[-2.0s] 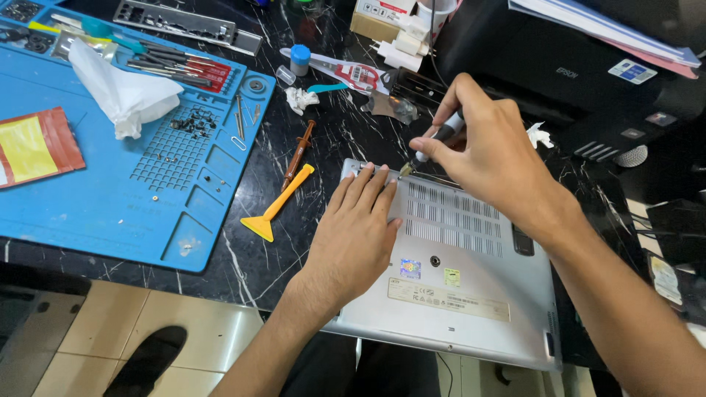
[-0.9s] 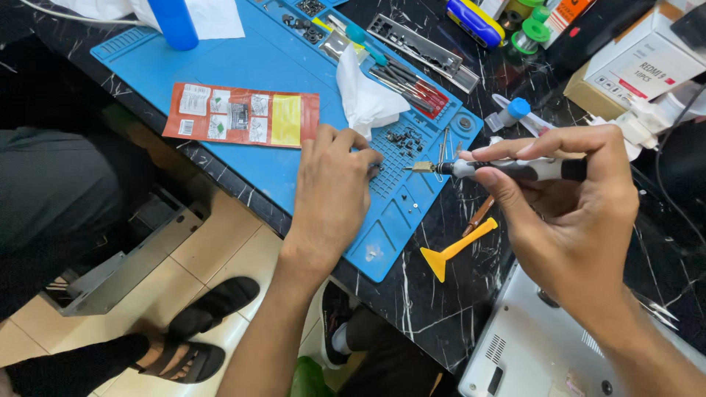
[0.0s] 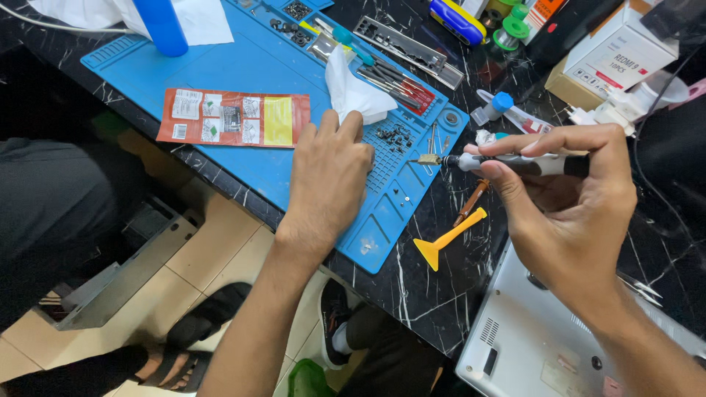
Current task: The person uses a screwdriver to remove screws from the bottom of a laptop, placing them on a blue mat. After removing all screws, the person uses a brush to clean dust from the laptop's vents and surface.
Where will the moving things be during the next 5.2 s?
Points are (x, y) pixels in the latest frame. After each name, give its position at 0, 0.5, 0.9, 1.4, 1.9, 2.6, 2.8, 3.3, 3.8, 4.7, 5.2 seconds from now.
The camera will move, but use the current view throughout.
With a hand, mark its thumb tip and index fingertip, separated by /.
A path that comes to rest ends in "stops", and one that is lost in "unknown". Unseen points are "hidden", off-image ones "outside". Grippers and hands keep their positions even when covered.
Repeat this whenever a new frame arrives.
black and silver screwdriver: (510, 164) (518, 173) (586, 193) outside outside outside outside outside outside outside outside
tiny laptop screw: hidden hidden hidden (696, 334) outside outside outside outside hidden hidden outside
left hand: (352, 157)/(357, 168) (368, 150)/(359, 162) (391, 153)/(397, 162) (686, 331)/(678, 313) outside outside outside outside (670, 320)/outside (663, 342)/(680, 312) (674, 339)/(677, 310)
right hand: (485, 162)/(539, 151) (493, 171)/(542, 162) (559, 186)/(631, 185) outside outside outside outside outside outside outside outside

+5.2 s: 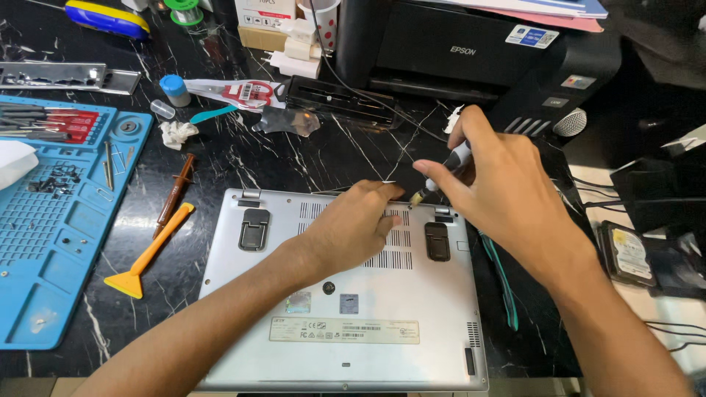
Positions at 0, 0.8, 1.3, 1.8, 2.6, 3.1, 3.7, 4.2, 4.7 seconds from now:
black and silver screwdriver: (446, 168) (444, 171) (447, 170) (340, 176) (28, 196) (110, 206) (98, 216) (124, 210) (373, 243)
left hand: (400, 220)/(400, 192) (411, 247)/(415, 189) (407, 247)/(413, 195) (289, 205)/(297, 196) (22, 223)/(34, 207) (27, 226)/(40, 225) (32, 222)/(28, 207) (12, 226)/(6, 198) (218, 233)/(232, 196)
right hand: (422, 171)/(458, 151) (415, 177)/(457, 158) (432, 187)/(446, 166) (326, 182)/(355, 152) (19, 206)/(28, 175) (99, 218)/(114, 188) (83, 228)/(108, 199) (112, 216)/(136, 192) (375, 234)/(415, 234)

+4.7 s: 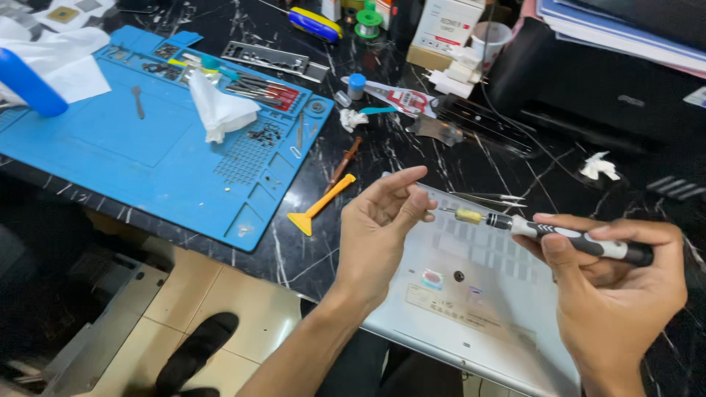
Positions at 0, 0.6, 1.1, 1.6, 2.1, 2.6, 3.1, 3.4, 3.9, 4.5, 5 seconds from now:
black and silver screwdriver: (552, 234) (615, 273) (618, 277) outside outside (695, 236) (678, 224) (674, 224) (672, 226) (677, 225) (680, 227)
tiny laptop screw: (430, 206) (507, 222) (526, 223) (608, 249) (620, 252) hidden hidden hidden hidden hidden hidden
left hand: (426, 192)/(427, 171) (501, 213)/(495, 194) (523, 220)/(511, 201) (564, 297)/(570, 237) (589, 296)/(589, 241) (592, 295)/(586, 244) (594, 297)/(585, 247) (591, 296)/(581, 242) stops
right hand: (555, 227)/(602, 233) (618, 275)/(673, 287) (628, 279)/(670, 292) outside (691, 237)/outside (670, 248)/(703, 243) (636, 214)/(700, 216) (633, 215)/(705, 209) (632, 210)/(701, 215) (642, 219)/(690, 215) (639, 214)/(694, 220)

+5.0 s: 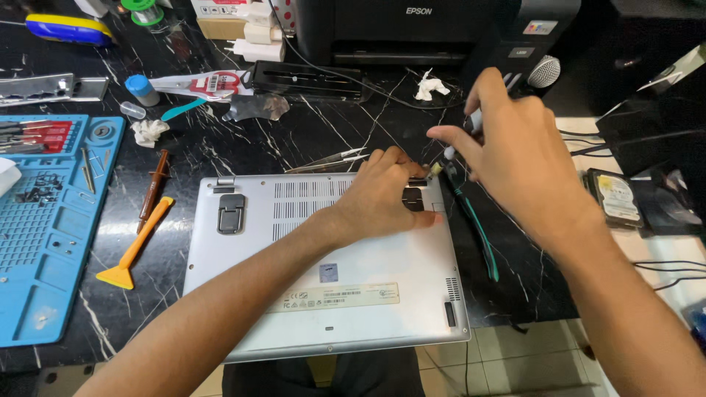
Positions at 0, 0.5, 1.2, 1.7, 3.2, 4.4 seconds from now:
black and silver screwdriver: (466, 132) (469, 133) (461, 139) (426, 150) (212, 114) (347, 126)
yellow plastic pry tool: (138, 241) (138, 241) (138, 241) (138, 241) (195, 168) (270, 137)
brown flux syringe: (153, 190) (153, 190) (153, 190) (153, 190) (184, 137) (258, 117)
left hand: (438, 222)/(424, 170) (439, 222)/(433, 170) (441, 224)/(428, 165) (389, 211)/(383, 177) (168, 187)/(170, 160) (251, 144)/(254, 138)
right hand: (431, 133)/(474, 121) (435, 140)/(473, 113) (441, 155)/(459, 129) (398, 166)/(432, 106) (233, 130)/(221, 103) (350, 158)/(347, 148)

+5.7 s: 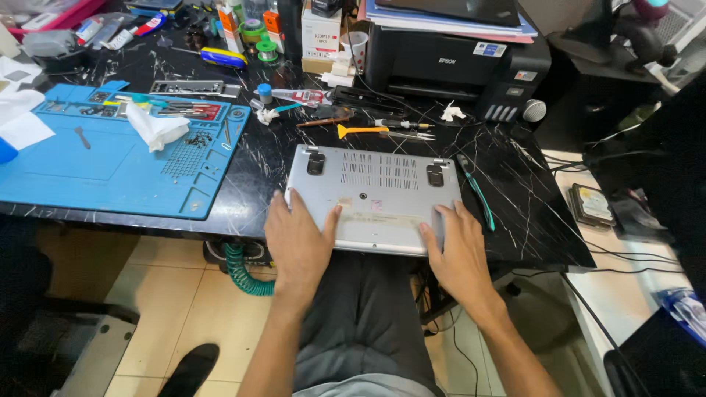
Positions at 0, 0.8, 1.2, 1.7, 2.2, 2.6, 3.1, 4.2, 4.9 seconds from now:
green and black toothbrush: (477, 191) (477, 191) (477, 191) (477, 191) (477, 191) (477, 191) (477, 191) (473, 171) (388, 182)
left hand: (341, 207)/(291, 191) (325, 171)/(315, 152) (323, 212)/(289, 188) (322, 216)/(280, 199) (297, 189)/(273, 209) (289, 182)/(278, 217) (294, 189)/(274, 215) (394, 216)/(379, 199) (315, 173)/(313, 153)
right hand: (423, 228)/(437, 209) (440, 187)/(447, 170) (457, 226)/(466, 212) (435, 240)/(462, 226) (451, 230)/(468, 220) (446, 220)/(464, 219) (419, 277)/(460, 209) (437, 212)/(445, 200) (398, 192)/(397, 192)

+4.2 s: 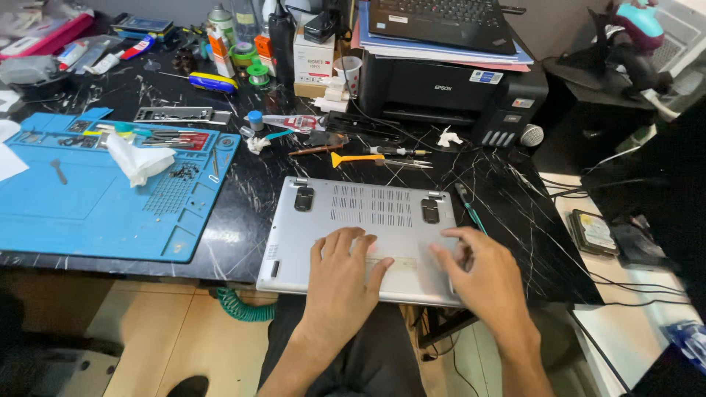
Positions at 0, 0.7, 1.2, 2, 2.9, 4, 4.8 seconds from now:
green and black toothbrush: (470, 210) (389, 231) (386, 213) (341, 214) (344, 197) (344, 189) (342, 207)
left hand: (388, 260)/(372, 239) (304, 211)/(301, 188) (279, 209)/(286, 190) (246, 227)/(253, 185) (252, 226)/(260, 187) (258, 229)/(265, 190) (259, 225)/(266, 188)
right hand: (434, 251)/(441, 237) (392, 229)/(391, 228) (388, 210)/(388, 208) (348, 211)/(342, 208) (348, 196)/(346, 196) (345, 190)/(348, 190) (346, 204)/(346, 203)

